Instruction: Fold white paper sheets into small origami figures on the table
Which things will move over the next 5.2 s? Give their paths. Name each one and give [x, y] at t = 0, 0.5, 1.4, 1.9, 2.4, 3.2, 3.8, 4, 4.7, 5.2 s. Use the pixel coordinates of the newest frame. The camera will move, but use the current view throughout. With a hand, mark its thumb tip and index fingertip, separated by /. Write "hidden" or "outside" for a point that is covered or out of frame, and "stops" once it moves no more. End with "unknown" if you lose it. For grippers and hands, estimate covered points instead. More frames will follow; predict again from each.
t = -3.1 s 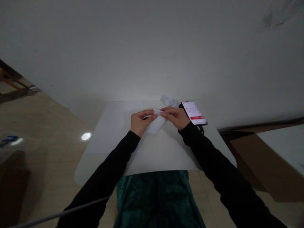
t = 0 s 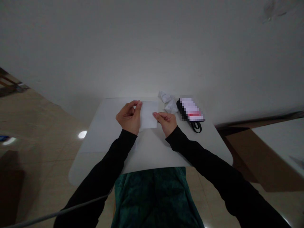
small folded white paper sheet: [149, 115] [144, 113] [154, 118] [158, 122] [155, 126] [159, 124] [155, 126] [154, 123] stops
left hand: [141, 102]/[139, 103] [136, 101]/[134, 102] [150, 116]/[150, 116] [148, 119]/[150, 118] [145, 132]/[152, 123] [151, 129]/[154, 120] [149, 123]/[147, 124] [148, 122]/[147, 116] [148, 129]/[152, 125] [150, 137]/[156, 132]
right hand: [153, 114]/[156, 122] [150, 116]/[151, 122] [157, 116]/[158, 118] [160, 109]/[159, 111] [156, 114]/[157, 115] [160, 111]/[160, 112] [171, 112]/[164, 104] [169, 127]/[155, 122] [166, 134]/[161, 132] [163, 124]/[165, 126]

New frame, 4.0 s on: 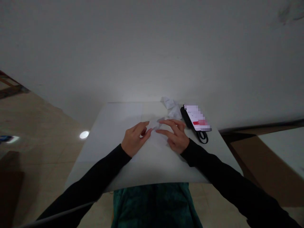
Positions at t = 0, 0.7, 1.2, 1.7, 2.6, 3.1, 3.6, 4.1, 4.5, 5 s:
left hand: [151, 131]/[151, 124] [151, 137]/[155, 133] [153, 146]/[159, 141] [155, 150]/[161, 145] [152, 147]/[164, 140] [155, 146]/[164, 141] [155, 146]/[164, 141] [154, 144]/[163, 143] stops
right hand: [173, 136]/[158, 131] [170, 143]/[164, 141] [166, 132]/[169, 134] [162, 129]/[167, 131] [161, 129]/[166, 131] [161, 129]/[166, 131] [161, 129]/[166, 130] [164, 129]/[164, 128] [171, 149]/[163, 145] [170, 149]/[161, 145]

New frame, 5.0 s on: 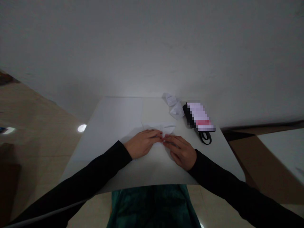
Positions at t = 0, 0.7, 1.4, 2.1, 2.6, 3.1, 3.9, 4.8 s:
left hand: [153, 142]/[164, 142] [154, 143]/[165, 142] [154, 143]/[167, 141] [154, 143]/[166, 141] [155, 142]/[167, 141] [155, 143]/[166, 142] [155, 143]/[166, 142] [146, 142]/[159, 141]
right hand: [172, 150]/[162, 145] [174, 148]/[163, 144] [173, 148]/[164, 144] [173, 147]/[164, 143] [173, 148]/[164, 144] [172, 150]/[163, 145] [173, 144]/[166, 141] [172, 142]/[165, 138]

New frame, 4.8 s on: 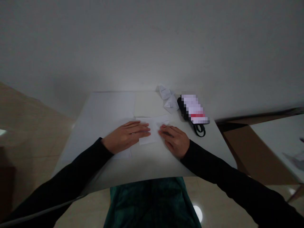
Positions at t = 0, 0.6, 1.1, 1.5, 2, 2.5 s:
left hand: [138, 138]/[151, 137] [151, 129]/[146, 130] [150, 129]/[145, 131] [151, 128]/[147, 129] [145, 149]/[149, 144] [149, 148]/[149, 147]
right hand: [165, 137]/[158, 133] [162, 141]/[155, 137] [161, 143]/[153, 138] [163, 145]/[153, 137] [159, 137]/[156, 127] [157, 128]/[160, 129]

